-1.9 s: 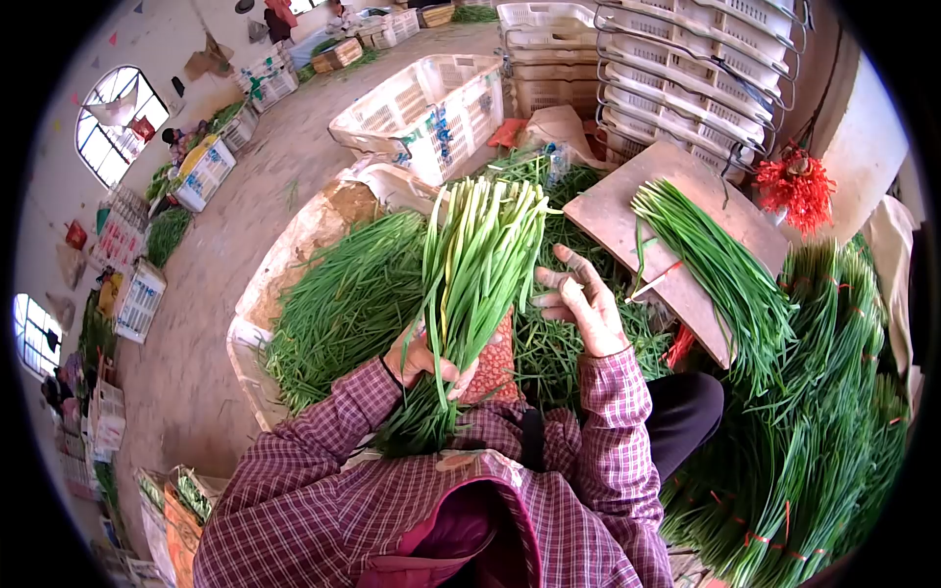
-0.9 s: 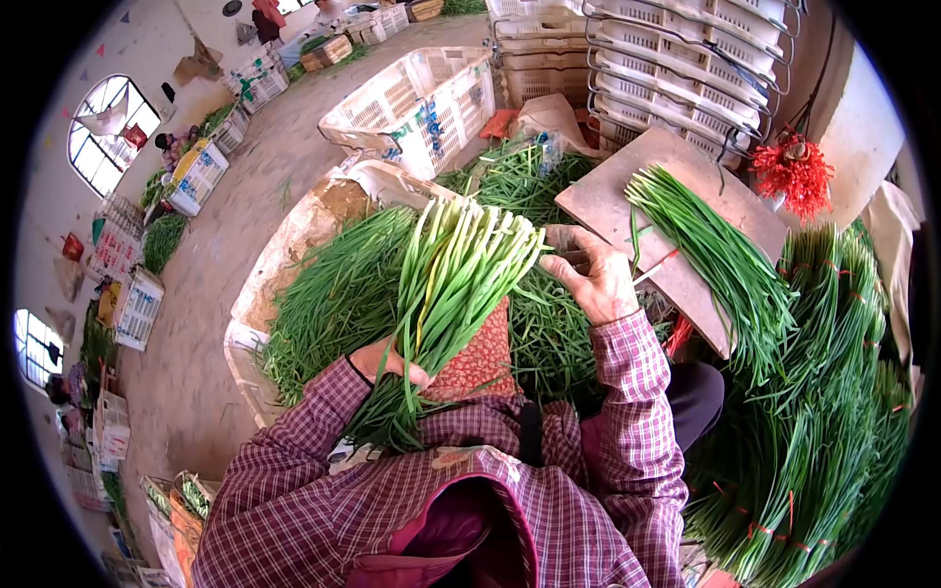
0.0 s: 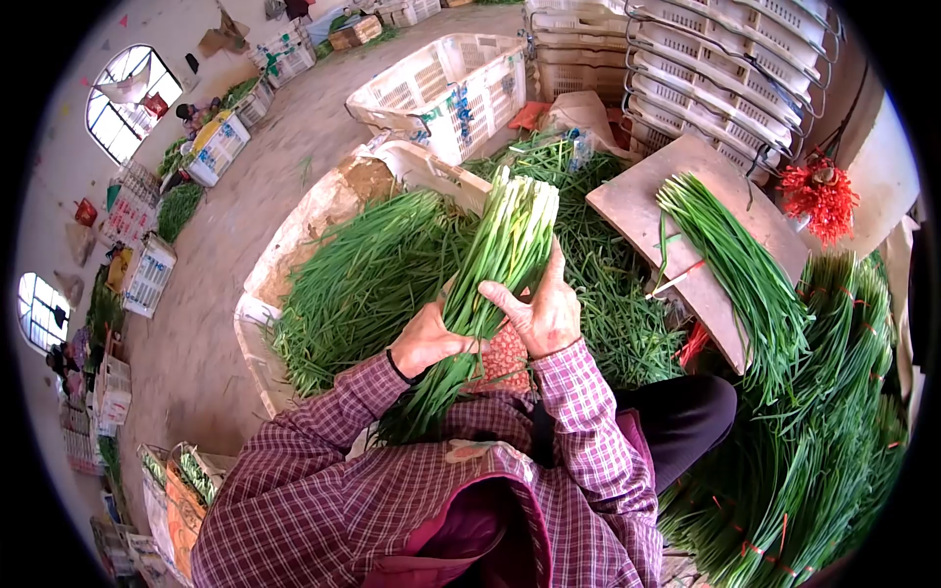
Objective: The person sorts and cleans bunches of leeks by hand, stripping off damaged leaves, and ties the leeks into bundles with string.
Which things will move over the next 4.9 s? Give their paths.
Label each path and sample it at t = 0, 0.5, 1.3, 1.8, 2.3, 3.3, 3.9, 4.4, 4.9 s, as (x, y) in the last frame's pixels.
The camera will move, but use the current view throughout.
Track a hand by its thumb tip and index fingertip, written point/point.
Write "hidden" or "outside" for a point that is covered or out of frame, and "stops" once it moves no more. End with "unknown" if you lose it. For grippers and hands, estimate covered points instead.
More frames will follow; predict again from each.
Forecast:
bunch of green leeks: (488, 279) (475, 286) (477, 287) (474, 293) (459, 286) (478, 305) (475, 287) (470, 284) (472, 296)
left hand: (473, 342)/(485, 299) (473, 351)/(481, 305) (463, 352)/(477, 302) (441, 354)/(461, 306) (430, 349)/(446, 307) (454, 363)/(470, 319) stops
right hand: (479, 291)/(562, 236) (515, 287)/(548, 247) (551, 287)/(538, 284) (595, 281)/(588, 300) (639, 287)/(656, 279) (622, 219)/(633, 228) (574, 254)/(584, 257) (535, 261)/(552, 257) (550, 253)/(557, 244)

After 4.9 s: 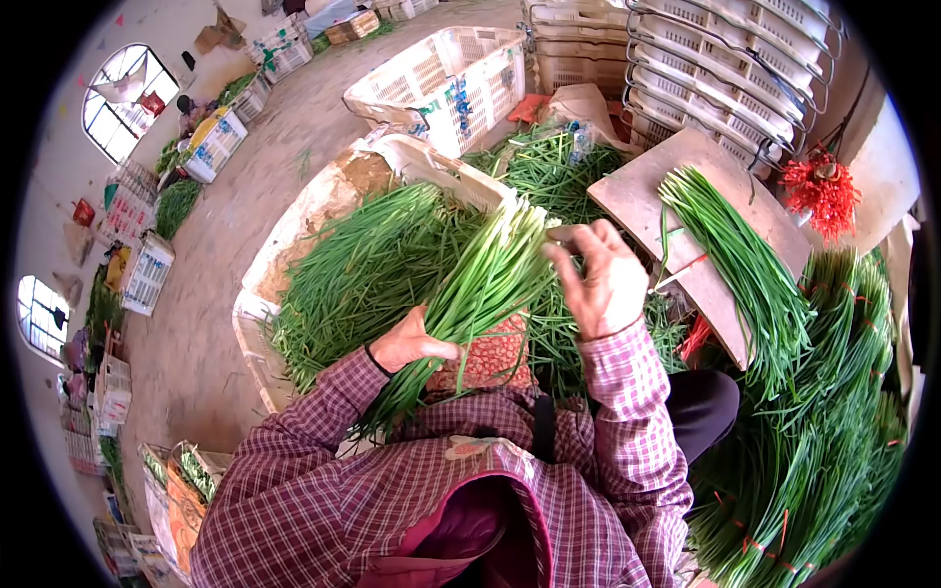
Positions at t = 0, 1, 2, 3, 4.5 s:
left hand: (460, 353)/(472, 315) (463, 355)/(473, 313) (437, 360)/(456, 324) (440, 366)/(451, 328) (451, 311)/(459, 268)
right hand: (553, 247)/(561, 239) (538, 249)/(546, 245) (549, 279)/(549, 262) (572, 280)/(568, 254) (610, 240)/(615, 222)

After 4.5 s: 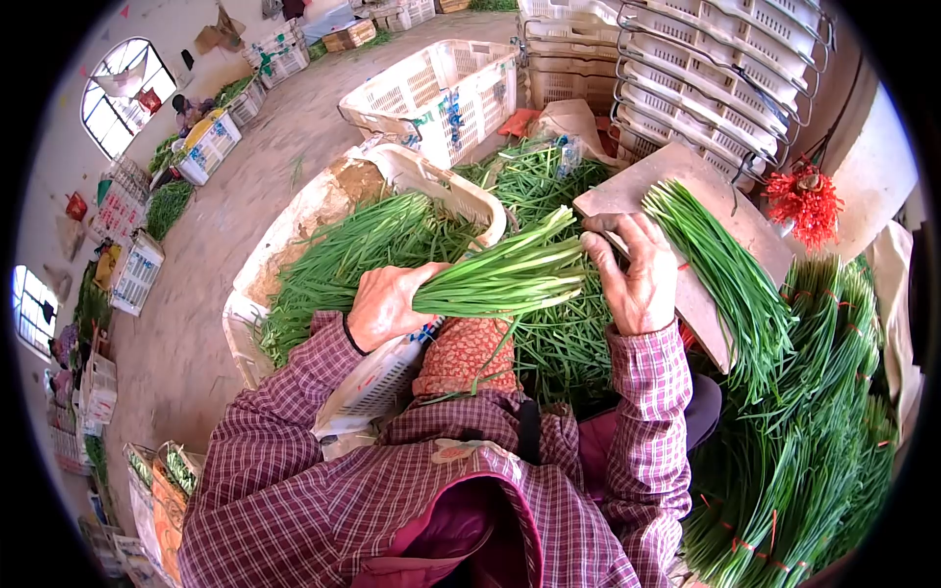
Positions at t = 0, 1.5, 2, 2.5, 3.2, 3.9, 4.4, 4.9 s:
bunch of green leeks: (478, 287) (516, 328) (528, 335) (534, 342) (464, 277) (488, 281) (400, 252) (494, 287)
left hand: (439, 311)/(448, 270) (530, 265)/(540, 228) (530, 276)/(535, 239) (534, 268)/(532, 246) (346, 146)/(364, 148) (463, 175)/(466, 157) (369, 126)/(384, 118) (486, 169)/(505, 162)
right hand: (591, 242)/(596, 226) (510, 304)/(532, 249) (562, 238)/(568, 216) (564, 242)/(575, 216) (772, 256)/(778, 249) (502, 194)/(516, 198) (627, 205)/(636, 182) (516, 161)/(521, 155)

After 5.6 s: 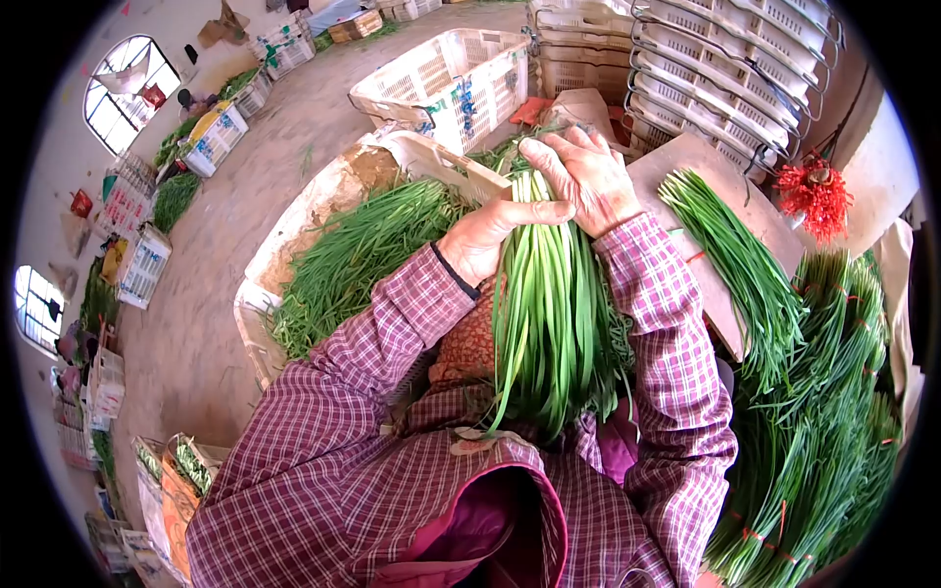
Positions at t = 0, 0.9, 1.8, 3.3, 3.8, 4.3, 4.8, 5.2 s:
bunch of green leeks: (547, 294) (519, 192) (505, 217) (505, 227) (518, 316) (527, 322) (542, 327) (530, 332)
left hand: (556, 204)/(568, 199) (481, 113)/(492, 109) (519, 156)/(511, 127) (501, 141)/(500, 120) (536, 213)/(541, 204) (546, 224)/(553, 216) (557, 234)/(569, 229) (552, 252)/(563, 244)
right hand: (521, 161)/(537, 138) (522, 262)/(537, 255) (561, 294)/(560, 297) (540, 282)/(551, 262) (535, 276)/(537, 250) (552, 277)/(553, 262) (575, 245)/(575, 242) (616, 236)/(623, 219)

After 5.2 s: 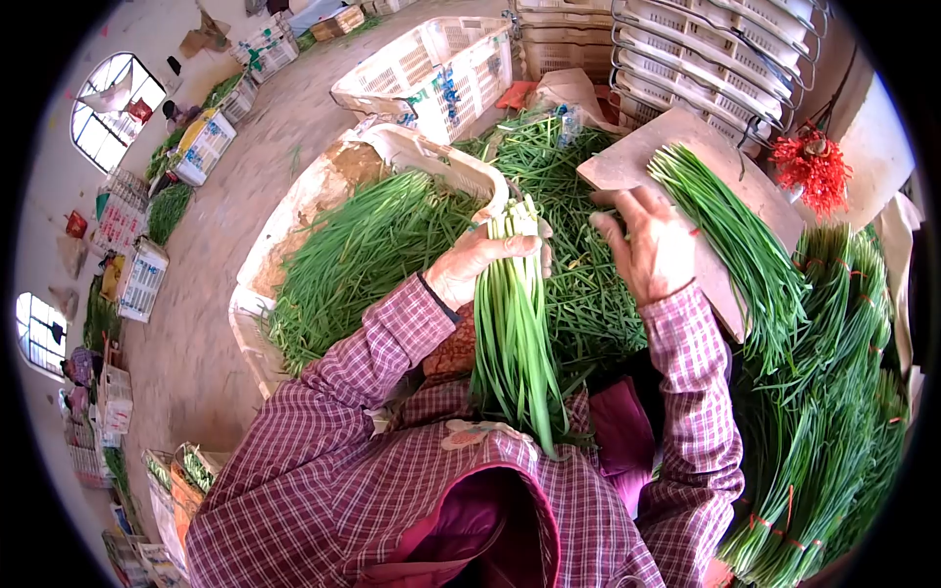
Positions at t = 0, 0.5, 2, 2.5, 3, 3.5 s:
bunch of green leeks: (512, 323) (514, 322) (466, 242) (445, 226) (422, 192) (326, 125)
left hand: (529, 239)/(543, 230) (528, 257)/(548, 221) (421, 140)/(437, 118) (356, 104)/(361, 92) (311, 70)/(316, 61) (482, 162)/(480, 154)
right hand: (597, 218)/(603, 199) (551, 239)/(566, 241) (529, 177)/(540, 162) (659, 148)/(672, 140) (515, 238)/(527, 241) (569, 287)/(569, 262)

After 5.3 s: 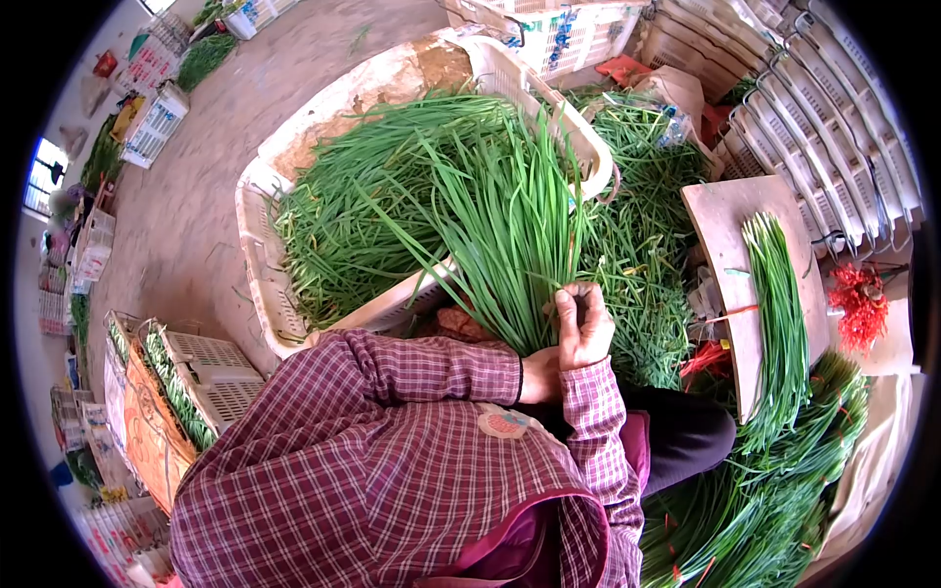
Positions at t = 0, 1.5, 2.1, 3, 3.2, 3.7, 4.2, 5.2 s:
bunch of green leeks: (515, 262) (521, 265) (518, 259) (515, 259) (511, 258) (514, 260) (508, 256) (724, 285)
left hand: (581, 386)/(587, 377) (555, 390)/(561, 383) (558, 394)/(570, 390) (549, 381)/(565, 379) (553, 392)/(554, 387) (543, 397)/(545, 390) (543, 399)/(544, 391) (838, 274)/(834, 235)
right hand: (566, 292)/(567, 292) (620, 317)/(615, 318) (556, 324)/(563, 319) (568, 249)/(574, 246) (552, 249)/(564, 250) (579, 224)/(581, 212) (569, 211)/(574, 212) (679, 272)/(768, 232)

